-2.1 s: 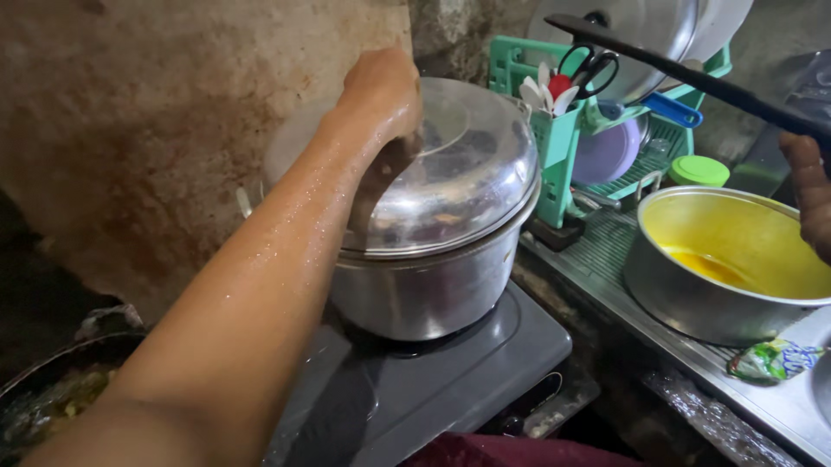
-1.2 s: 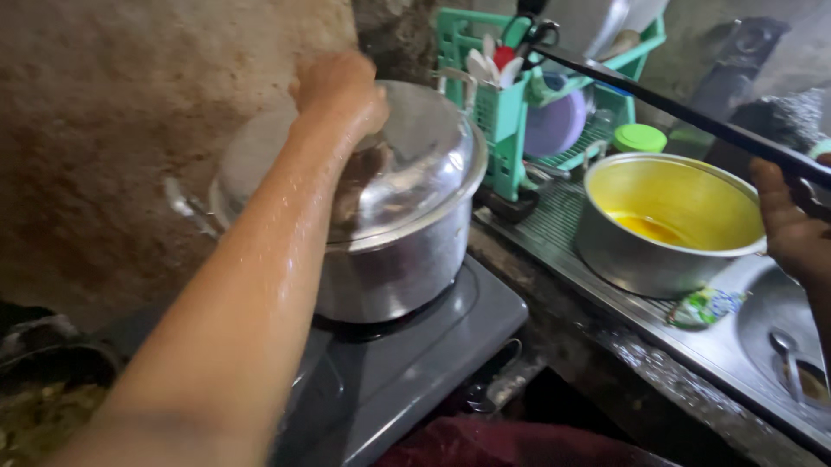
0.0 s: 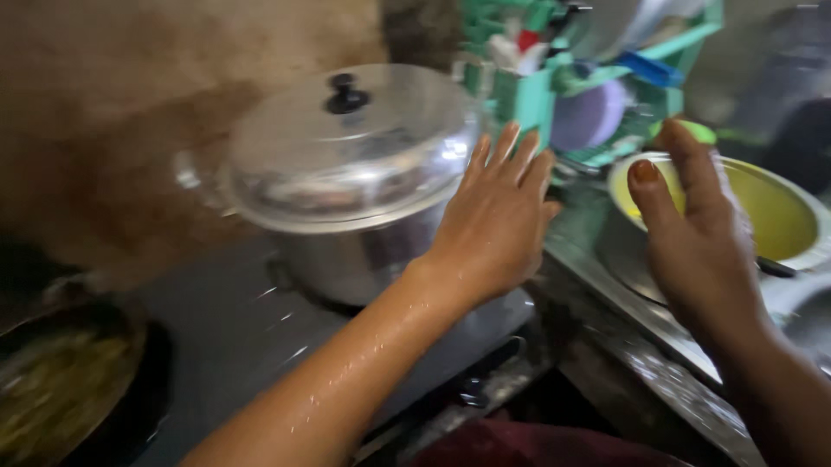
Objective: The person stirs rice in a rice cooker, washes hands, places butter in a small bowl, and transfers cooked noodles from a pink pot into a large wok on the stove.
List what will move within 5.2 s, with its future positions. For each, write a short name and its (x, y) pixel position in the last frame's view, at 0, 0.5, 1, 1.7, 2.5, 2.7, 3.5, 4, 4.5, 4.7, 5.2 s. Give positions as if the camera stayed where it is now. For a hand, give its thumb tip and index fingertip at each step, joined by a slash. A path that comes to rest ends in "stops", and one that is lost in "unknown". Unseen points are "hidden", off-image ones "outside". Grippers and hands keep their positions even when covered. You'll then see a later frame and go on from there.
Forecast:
left hand: (551, 209)/(543, 155) (328, 190)/(278, 132) outside unknown
right hand: (648, 183)/(677, 140) (372, 194)/(384, 78) outside unknown

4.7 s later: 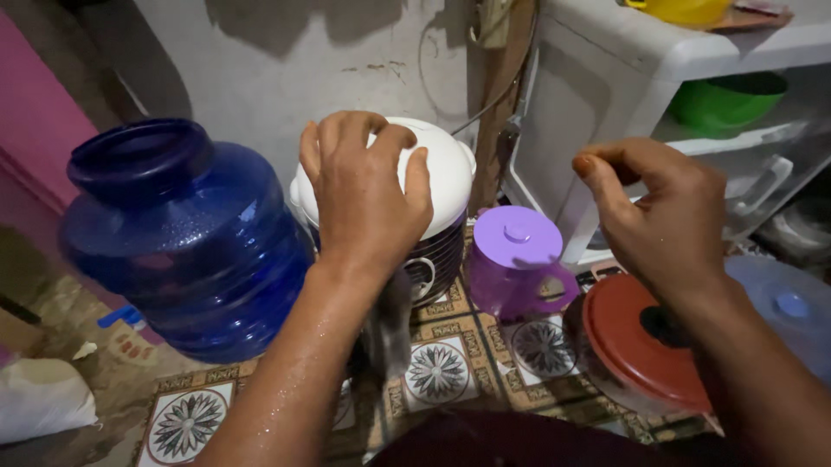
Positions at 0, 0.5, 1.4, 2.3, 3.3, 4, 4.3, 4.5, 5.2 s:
stainless steel bottle: (388, 327) (388, 327) (388, 327) (388, 327) (388, 327) (388, 285) (480, 289) (509, 295) (488, 325)
left hand: (419, 158)/(410, 145) (454, 164)/(444, 104) (423, 137)/(431, 115) (328, 167)/(297, 161) (290, 261)/(293, 242) (335, 313)/(344, 278) (363, 324)/(373, 295) (372, 326)/(385, 297) (358, 261)/(353, 249)
right hand: (586, 160)/(584, 152) (563, 176)/(577, 115) (556, 153)/(546, 135) (332, 142)/(355, 126) (378, 226)/(339, 208) (390, 270)/(376, 219) (493, 265)/(488, 223) (536, 276)/(533, 239) (500, 241)/(502, 210)

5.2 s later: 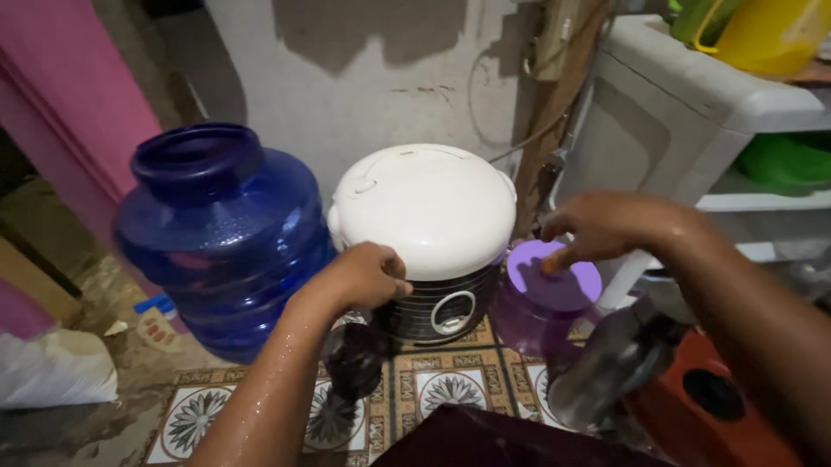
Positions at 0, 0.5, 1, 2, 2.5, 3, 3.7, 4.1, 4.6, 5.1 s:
small black cup: (355, 359) (355, 359) (355, 359) (355, 359) (355, 359) (355, 359) (331, 383) (288, 425) (276, 430) (276, 430)
black rice cooker with white hinged lid: (423, 241) (423, 241) (408, 245) (425, 282) (419, 290) (405, 274) (381, 271) (381, 271) (396, 264) (388, 270)
left hand: (406, 289)/(398, 276) (359, 221)/(316, 205) (332, 207)/(319, 214) (421, 31)/(428, 18) (398, 305)/(399, 290) (334, 292)/(318, 282) (345, 368)/(303, 315) (308, 392)/(260, 344) (310, 239)/(318, 265) (309, 257)/(296, 257)
right hand: (552, 271)/(548, 239) (439, 198)/(445, 184) (344, 192)/(365, 191) (477, 64)/(486, 18) (532, 58)/(528, 21) (533, 40)/(522, 17) (399, 217)/(389, 208) (401, 227)/(395, 211) (393, 279)/(398, 247) (395, 264)/(400, 247)

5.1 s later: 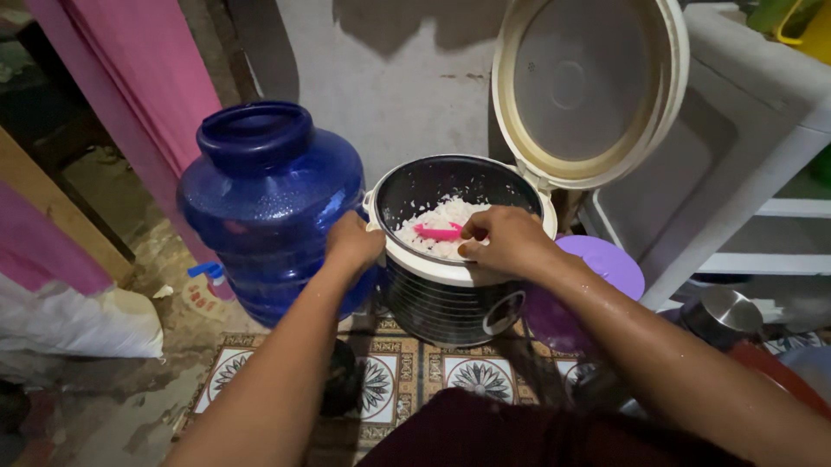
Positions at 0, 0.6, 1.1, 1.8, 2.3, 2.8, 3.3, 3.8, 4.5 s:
black rice cooker with white hinged lid: (457, 254) (476, 279) (468, 283) (465, 281) (457, 280) (451, 278) (456, 276) stops
pink rice paddle: (440, 233) (473, 259) (463, 253) (493, 216) (486, 224) (461, 266) (460, 221) (450, 218) (530, 255)
left hand: (378, 232)/(365, 230) (405, 277)/(391, 272) (393, 216)/(372, 214) (391, 240)/(381, 225) (392, 243)/(380, 228) (386, 244)/(373, 230) (386, 248)/(368, 230) (391, 242)/(377, 224) (394, 246)/(380, 225)
right hand: (464, 251)/(469, 235) (513, 260)/(516, 241) (509, 247)/(505, 245) (516, 218)/(516, 212) (503, 235)/(511, 229) (491, 282)/(486, 256) (480, 243)/(477, 230) (478, 224)/(476, 223) (551, 248)/(571, 254)

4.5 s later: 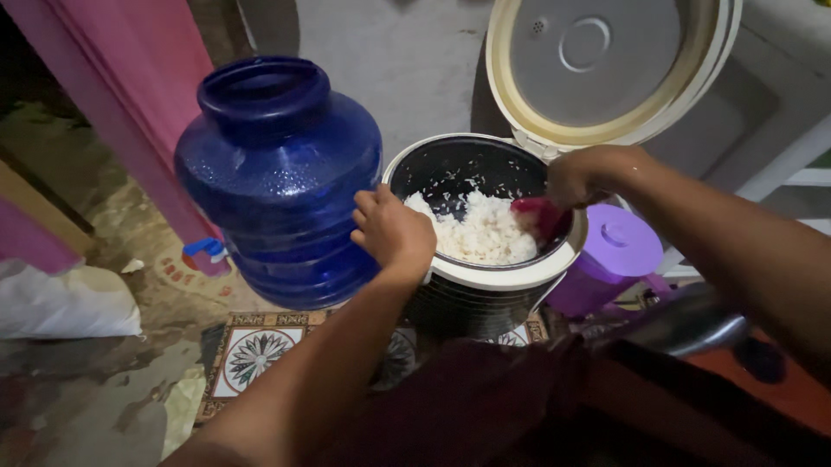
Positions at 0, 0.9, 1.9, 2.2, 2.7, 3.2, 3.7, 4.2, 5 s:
pink rice paddle: (540, 215) (495, 245) (459, 202) (476, 207) (449, 194) (534, 205) (535, 191) (545, 229) (514, 255)
right hand: (560, 208)/(581, 213) (533, 244)/(507, 232) (487, 206)/(484, 202) (501, 208)/(474, 200) (490, 188)/(460, 187) (550, 196)/(559, 198) (548, 188)/(555, 184) (553, 229)/(572, 225) (518, 254)/(528, 257)

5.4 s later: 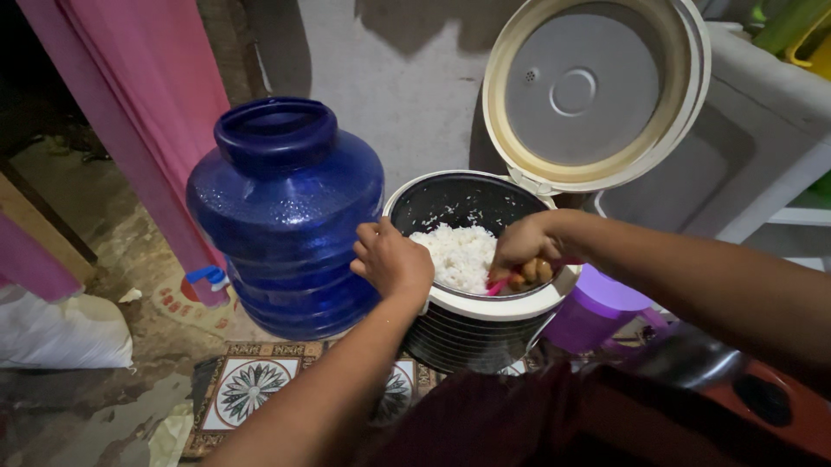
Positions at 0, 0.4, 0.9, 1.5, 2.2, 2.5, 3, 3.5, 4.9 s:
black rice cooker with white hinged lid: (475, 272) (472, 271) (476, 272) (475, 267) (474, 266) (477, 264) (480, 266) (489, 279) (472, 245)
pink rice paddle: (500, 283) (501, 276) (503, 208) (464, 217) (477, 216) (491, 235) (543, 236) (699, 39) (526, 173)
left hand: (404, 243)/(391, 226) (403, 241)/(391, 222) (402, 243)/(390, 222) (402, 237)/(389, 215) (398, 238)/(385, 215) (399, 237)/(387, 218) (407, 239)/(394, 216) (415, 246)/(406, 232) (399, 224)/(385, 235)
right hand: (495, 281)/(505, 285) (481, 274)/(498, 278) (537, 231)/(522, 222) (487, 231)/(480, 218) (509, 219)/(479, 205) (527, 236)/(501, 224) (574, 239)/(558, 218) (687, 81)/(723, 49) (516, 228)/(517, 222)

